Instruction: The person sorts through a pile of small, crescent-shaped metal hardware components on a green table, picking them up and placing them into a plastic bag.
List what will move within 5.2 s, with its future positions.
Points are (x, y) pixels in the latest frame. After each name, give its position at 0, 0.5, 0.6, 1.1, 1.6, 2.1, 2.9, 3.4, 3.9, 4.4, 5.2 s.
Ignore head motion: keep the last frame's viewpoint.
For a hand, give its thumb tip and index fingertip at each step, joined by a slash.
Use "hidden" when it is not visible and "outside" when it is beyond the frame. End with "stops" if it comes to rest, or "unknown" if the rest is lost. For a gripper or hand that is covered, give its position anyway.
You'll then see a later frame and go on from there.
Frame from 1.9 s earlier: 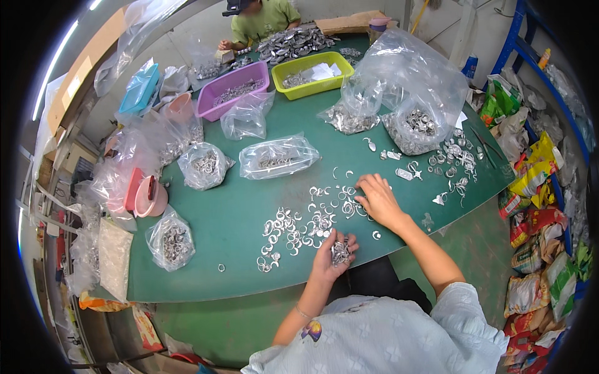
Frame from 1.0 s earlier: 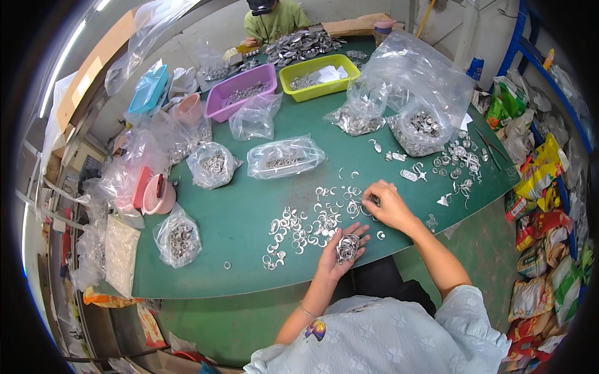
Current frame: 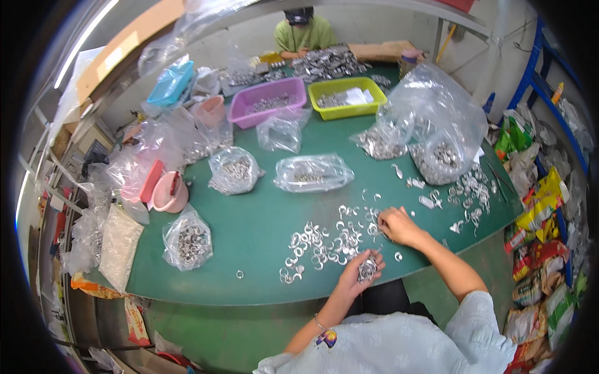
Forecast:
handful of crescent metal pieces: (367, 269) (369, 269) (369, 268) (370, 269) (364, 268) (364, 278) (361, 282) (360, 283) (359, 282) (361, 274) (362, 265)
left hand: (366, 251)/(374, 254) (368, 251)/(376, 254) (368, 250)/(376, 254) (370, 251)/(379, 253) (362, 250)/(370, 253) (362, 261)/(369, 261) (360, 265)/(363, 262) (359, 265)/(362, 262) (359, 265)/(361, 261) (362, 258)/(365, 251) (354, 247)/(362, 242)
right hand: (383, 227)/(384, 225) (386, 222)/(390, 219) (384, 226)/(388, 222) (344, 129)/(338, 125) (318, 225)/(307, 212) (391, 234)/(390, 226) (380, 237)/(379, 235) (383, 226)/(381, 224) (367, 191)/(363, 188) (372, 244)/(370, 243) (382, 240)/(382, 234)

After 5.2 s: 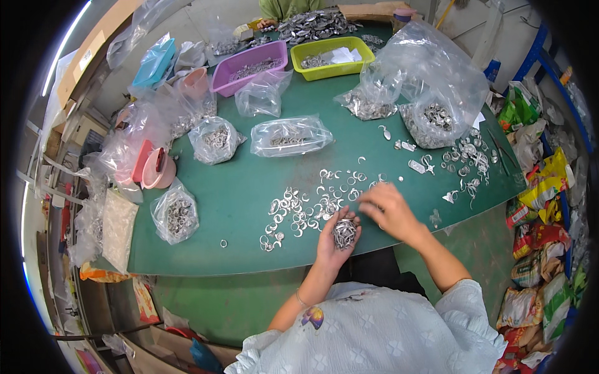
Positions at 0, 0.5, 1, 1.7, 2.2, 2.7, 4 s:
handful of crescent metal pieces: (344, 233) (342, 246) (345, 261) (320, 277) (313, 267) (309, 262) (301, 155)
left hand: (336, 213)/(345, 208) (336, 221)/(345, 226) (346, 238)/(356, 241) (319, 256)/(328, 258) (305, 244)/(318, 243) (302, 242)/(313, 242) (288, 137)/(297, 134)
right hand: (364, 206)/(364, 200) (370, 198)/(369, 196) (357, 220)/(352, 209) (318, 207)/(319, 203) (312, 230)/(311, 232) (309, 194)/(307, 190) (319, 134)/(317, 113)

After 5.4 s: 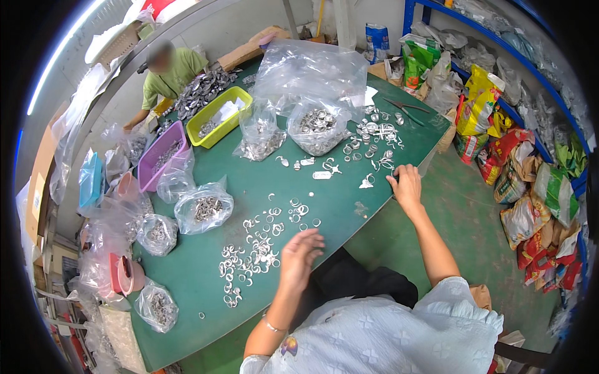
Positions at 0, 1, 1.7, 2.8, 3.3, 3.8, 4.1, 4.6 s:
small bunch of thin metal pieces: (382, 164) (383, 169) (373, 172) (385, 220) (380, 238) (353, 265) (335, 289) (328, 290)
left hand: (309, 239)/(312, 230) (371, 239)/(377, 232) (387, 215)/(394, 211) (379, 205)/(386, 202) (378, 218)/(385, 227) (347, 243)/(355, 253) (333, 272)/(336, 263) (319, 272)/(333, 271)
right hand: (392, 177)/(397, 176) (380, 177)/(381, 160) (378, 179)/(372, 169) (377, 187)/(377, 175) (379, 182)/(378, 176) (364, 197)/(357, 198) (342, 211)/(334, 214) (316, 158)/(318, 155)

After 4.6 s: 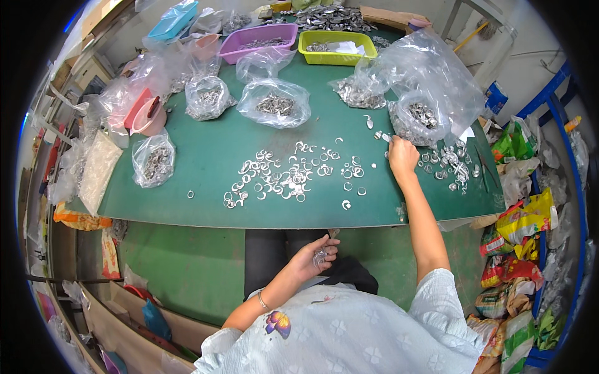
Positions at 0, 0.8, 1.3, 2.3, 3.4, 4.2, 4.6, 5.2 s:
clear plastic bag of crescent pieces: (274, 104) (274, 104) (274, 104) (274, 104) (273, 104) (281, 107) (276, 118) (280, 112)
small bunch of thin metal pieces: (320, 256) (327, 237) (324, 212) (318, 215) (292, 219) (272, 207) stops
left hand: (325, 235)/(337, 243) (330, 216)/(348, 219) (316, 191)/(337, 184) (311, 195)/(328, 187) (287, 196)/(296, 198) (270, 186)/(281, 181) stops
right hand: (393, 143)/(396, 142) (385, 143)/(390, 144) (343, 185)/(339, 188) (304, 122)/(306, 116) (285, 121)/(271, 109) (289, 108)/(279, 95) (283, 124)/(270, 115) (287, 126)/(271, 117)

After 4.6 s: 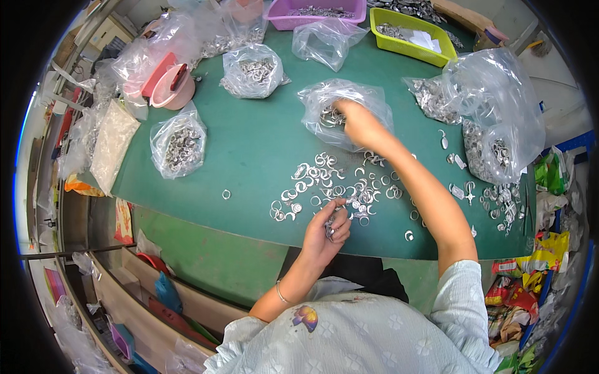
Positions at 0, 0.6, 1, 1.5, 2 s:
right hand: (350, 120)/(334, 104) (354, 122)/(334, 106) (375, 131)/(351, 113) (371, 115)/(358, 104) (375, 155)/(356, 139)

